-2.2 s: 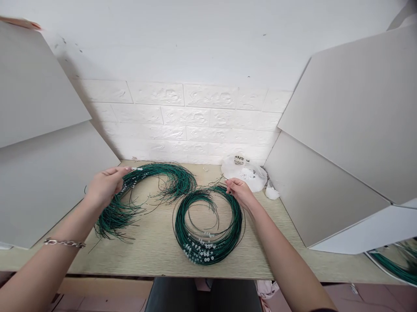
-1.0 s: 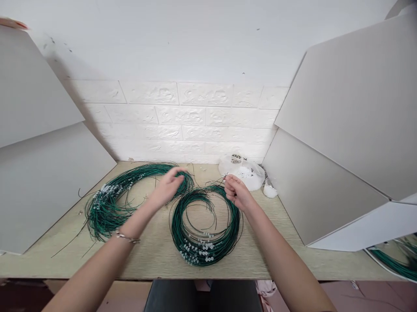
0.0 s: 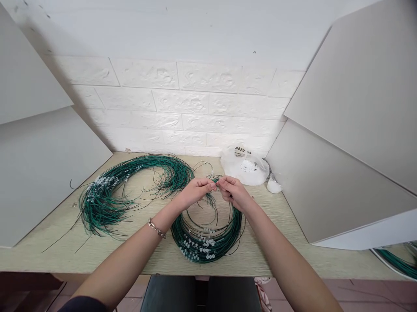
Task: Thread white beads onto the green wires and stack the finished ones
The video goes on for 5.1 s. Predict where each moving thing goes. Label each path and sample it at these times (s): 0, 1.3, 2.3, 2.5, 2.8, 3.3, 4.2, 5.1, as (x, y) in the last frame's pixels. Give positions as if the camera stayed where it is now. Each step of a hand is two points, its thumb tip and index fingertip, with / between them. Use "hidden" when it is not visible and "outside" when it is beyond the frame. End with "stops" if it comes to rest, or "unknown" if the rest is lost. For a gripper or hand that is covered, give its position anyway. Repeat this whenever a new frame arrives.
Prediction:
left hand: (217, 183)/(215, 192) (215, 183)/(208, 192) (214, 185)/(211, 191) (215, 187)/(212, 194) (214, 187)/(210, 193) (215, 185)/(211, 191) (211, 179)/(208, 186) (197, 165)/(201, 169)
right hand: (220, 180)/(219, 186) (217, 183)/(219, 185) (218, 183)/(217, 186) (217, 184)/(217, 186) (217, 185)/(215, 188) (217, 183)/(218, 191) (218, 181)/(217, 184) (239, 172)/(249, 162)

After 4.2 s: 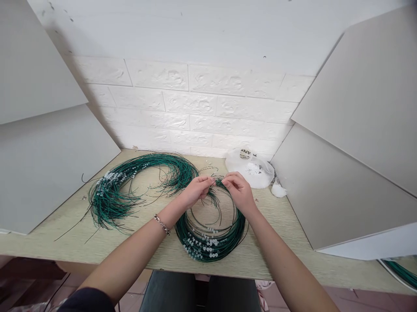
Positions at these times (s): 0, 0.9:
left hand: (216, 179)/(213, 186) (204, 164)/(207, 169)
right hand: (224, 181)/(223, 184) (245, 173)/(255, 164)

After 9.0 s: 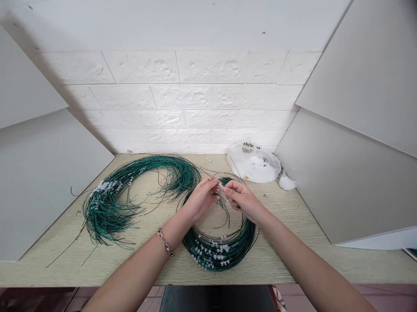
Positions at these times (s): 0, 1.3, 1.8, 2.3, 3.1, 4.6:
green wire with white beads: (221, 185) (221, 203) (222, 204) (224, 205) (218, 193) (224, 232)
left hand: (219, 180)/(218, 184) (190, 166)/(188, 163) (184, 163)/(185, 161) (177, 161)/(178, 161) (168, 162)/(168, 159) (206, 178)/(209, 175)
right hand: (224, 188)/(227, 193) (223, 204)/(226, 206) (224, 207)/(228, 209) (226, 215)/(230, 217) (228, 200)/(222, 199) (253, 166)/(251, 165)

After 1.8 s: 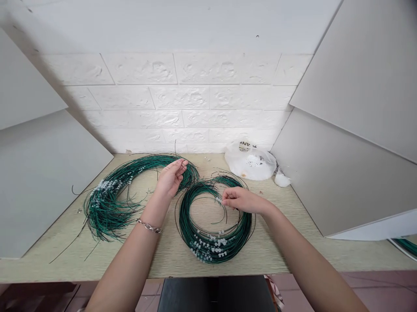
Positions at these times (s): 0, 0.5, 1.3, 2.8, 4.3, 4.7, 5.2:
green wire with white beads: (220, 200) (221, 201) (215, 190) (221, 227) (217, 222) stops
left hand: (182, 162)/(183, 160) (176, 160)/(176, 160) (167, 161)/(167, 159) (204, 176)/(207, 174) (215, 180)/(218, 186) stops
right hand: (221, 203)/(225, 206) (223, 211)/(227, 213) (225, 197)/(219, 196) (249, 164)/(248, 164) (217, 177)/(213, 178) stops

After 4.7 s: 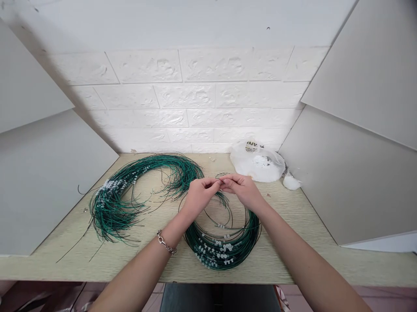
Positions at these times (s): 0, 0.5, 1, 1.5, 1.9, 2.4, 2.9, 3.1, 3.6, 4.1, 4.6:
green wire with white beads: (220, 225) (220, 225) (217, 225) (217, 225) (217, 224) (216, 225) (228, 230) (232, 232) (234, 230) (229, 229) (226, 227)

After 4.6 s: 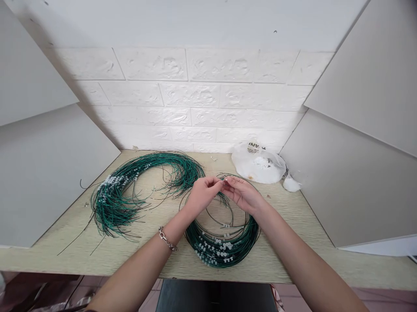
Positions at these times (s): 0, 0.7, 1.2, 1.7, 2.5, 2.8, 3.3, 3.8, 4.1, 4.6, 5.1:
green wire with white beads: (226, 225) (231, 226) (233, 227) (229, 225) (227, 224) (227, 224) (227, 224) (228, 225) (228, 225) (237, 227) (239, 227)
left hand: (224, 183)/(224, 189) (222, 179)/(224, 184) (222, 179)/(224, 184) (224, 182)/(225, 188) (222, 182)/(224, 188) (222, 182)/(223, 189) (222, 182)/(223, 189) (223, 180)/(223, 190) (225, 181)/(224, 188) (215, 175)/(217, 182) (219, 177)/(220, 185)

